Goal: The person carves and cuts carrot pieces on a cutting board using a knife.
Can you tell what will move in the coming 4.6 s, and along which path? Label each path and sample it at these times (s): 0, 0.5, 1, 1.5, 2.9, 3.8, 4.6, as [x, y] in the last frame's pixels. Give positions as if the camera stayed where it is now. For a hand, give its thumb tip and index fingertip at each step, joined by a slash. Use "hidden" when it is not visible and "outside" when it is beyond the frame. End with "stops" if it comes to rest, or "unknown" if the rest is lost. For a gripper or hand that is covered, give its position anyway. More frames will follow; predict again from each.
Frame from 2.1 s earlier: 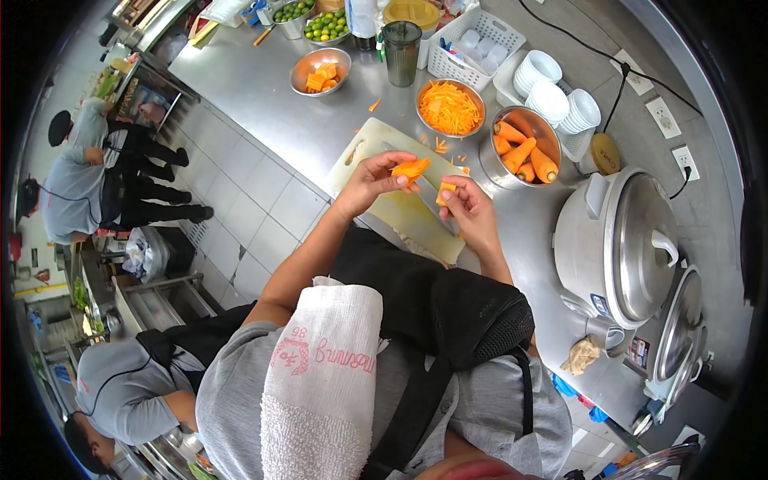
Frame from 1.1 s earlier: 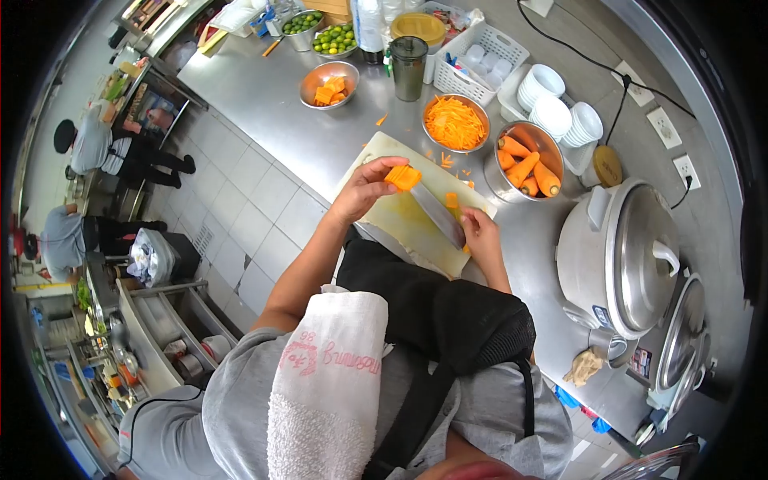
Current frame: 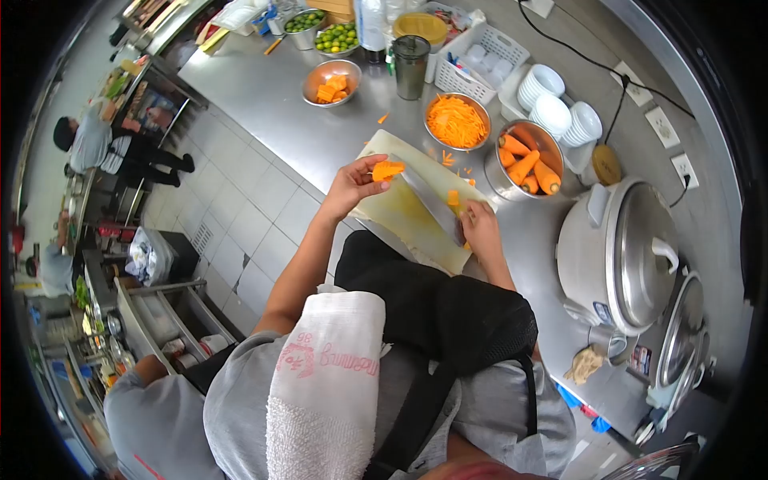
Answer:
chef's knife with yellow-orange handle: [445, 218] [450, 218] [444, 213] [462, 220] [466, 238] [469, 248] [446, 255]
small carrot slice: [454, 198] [452, 194] [407, 195] hidden hidden hidden hidden
left hand: [387, 186]/[388, 158] [379, 185]/[386, 161] [386, 194]/[396, 177] [417, 208]/[417, 208] [433, 226]/[436, 220] [427, 239]/[427, 236] [443, 211]/[433, 185]
right hand: [461, 215]/[464, 203] [455, 197]/[457, 188] [433, 210]/[439, 199] [476, 244]/[482, 236] [483, 268]/[472, 247] [486, 265]/[477, 243] [452, 279]/[454, 259]

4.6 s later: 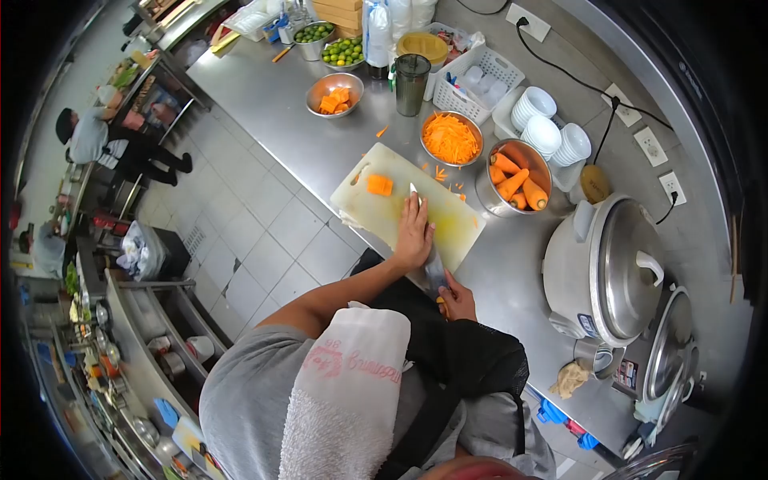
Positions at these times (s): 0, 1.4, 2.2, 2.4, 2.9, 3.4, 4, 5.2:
chef's knife with yellow-orange handle: [434, 266] [424, 256] [428, 265] [436, 258] [439, 257] [443, 257] [443, 259] [441, 252]
large carved carrot chunk: [379, 185] [379, 185] [386, 188] [409, 156] [416, 133] [415, 131] [401, 119] [397, 102]
left hand: [433, 223]/[425, 198] [425, 202]/[433, 192] [380, 198]/[400, 182] [405, 170]/[421, 154] [412, 112]/[426, 119] [403, 117]/[414, 118] [391, 123]/[403, 121] [392, 94]/[406, 99]
right hand: [439, 289]/[442, 270] [418, 286]/[430, 270] [430, 286]/[429, 292] [443, 276]/[439, 292] [448, 267]/[445, 286] [450, 270]/[447, 286] [451, 267]/[447, 284] [450, 263]/[443, 283]

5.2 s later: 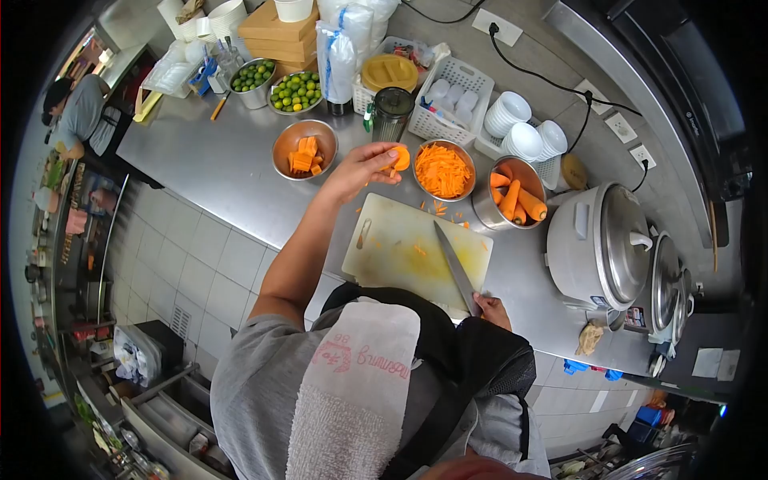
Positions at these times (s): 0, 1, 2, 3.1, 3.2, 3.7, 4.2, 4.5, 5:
chef's knife with yellow-orange handle: [462, 283] [462, 288] [434, 287] [435, 291] [435, 290] [434, 287] [427, 284] stops
large carved carrot chunk: [400, 157] [427, 245] [420, 250] stops
left hand: [394, 151]/[404, 149] [422, 255]/[428, 233] [413, 262]/[411, 241] stops
right hand: [475, 291]/[472, 309] [474, 298]/[472, 312] [441, 319]/[444, 290] [441, 323]/[445, 294] [442, 322]/[445, 294] [439, 318]/[441, 291] [429, 315]/[436, 288] stops

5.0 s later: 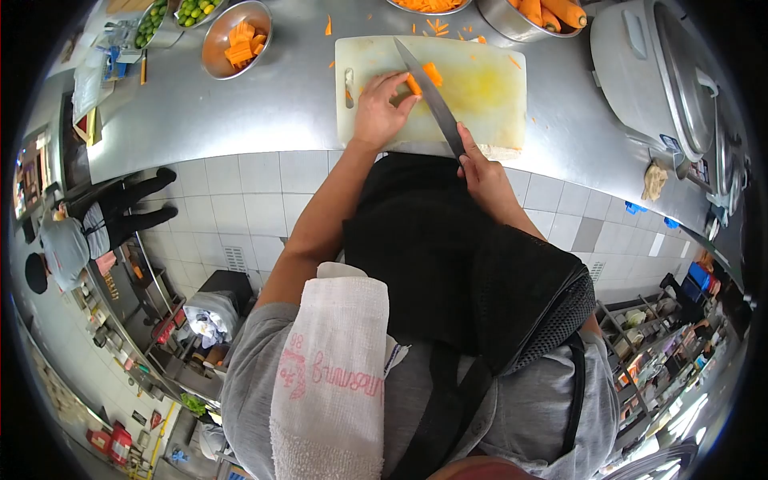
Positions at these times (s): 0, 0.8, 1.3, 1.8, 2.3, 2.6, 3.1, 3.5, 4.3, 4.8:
chef's knife with yellow-orange handle: [446, 121] [460, 125] [462, 124] [462, 126] [464, 130] [464, 132] [465, 133] [462, 130] [470, 127] [465, 132]
right hand: [465, 162]/[459, 124] [471, 161]/[472, 123] [473, 162]/[474, 124] [472, 164]/[473, 125] [475, 168]/[476, 130] [477, 173]/[476, 133] [480, 177]/[479, 137] [478, 173]/[476, 133] [483, 168]/[485, 130] [480, 175]/[480, 136]

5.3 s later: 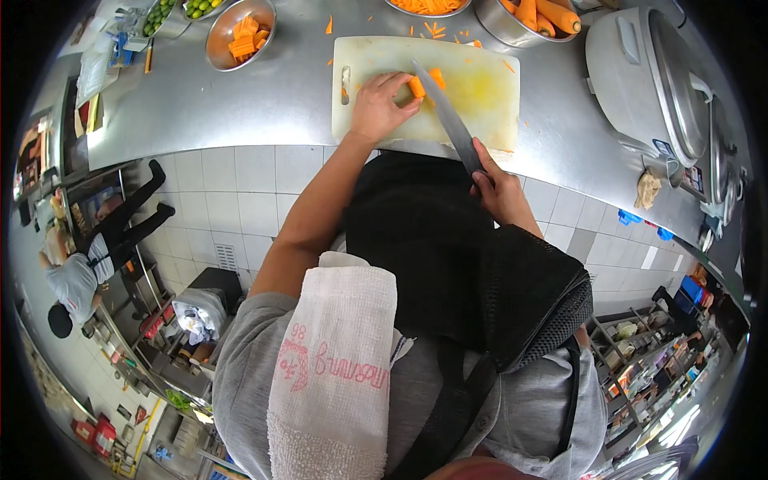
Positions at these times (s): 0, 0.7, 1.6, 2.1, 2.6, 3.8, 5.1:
right hand: [476, 179]/[474, 141] [477, 182]/[476, 143] [477, 183]/[478, 144] [477, 183]/[478, 145] [479, 183]/[478, 145] [470, 161]/[469, 125] [476, 171]/[476, 133]

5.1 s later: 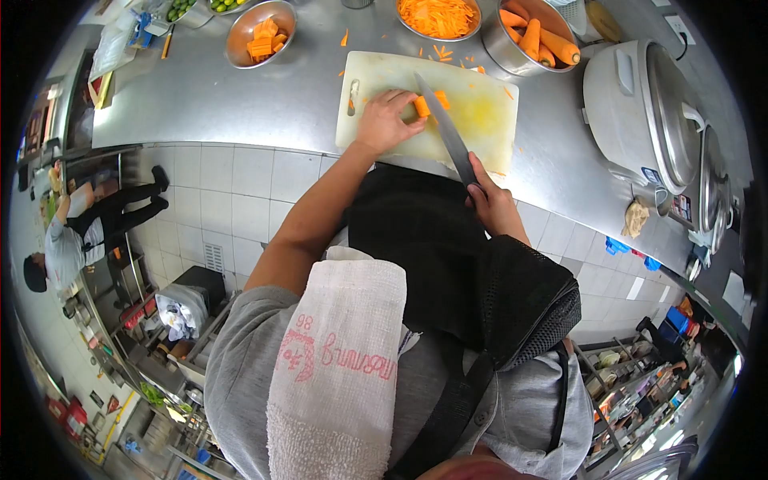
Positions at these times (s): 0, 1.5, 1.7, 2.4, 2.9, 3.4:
chef's knife with yellow-orange handle: [454, 144] [495, 129] [487, 119] [528, 110] stops
large carved carrot chunk: [427, 106] [425, 102] [418, 92] [412, 81] [413, 74] [399, 60]
left hand: [421, 119]/[414, 99] [417, 116]/[414, 92] [413, 104]/[410, 85] [410, 84]/[418, 67] [406, 75]/[413, 75] [379, 54]/[398, 49]
right hand: [469, 190]/[472, 154] [503, 167]/[503, 135] [502, 157]/[500, 126] [548, 129]/[530, 103] unknown

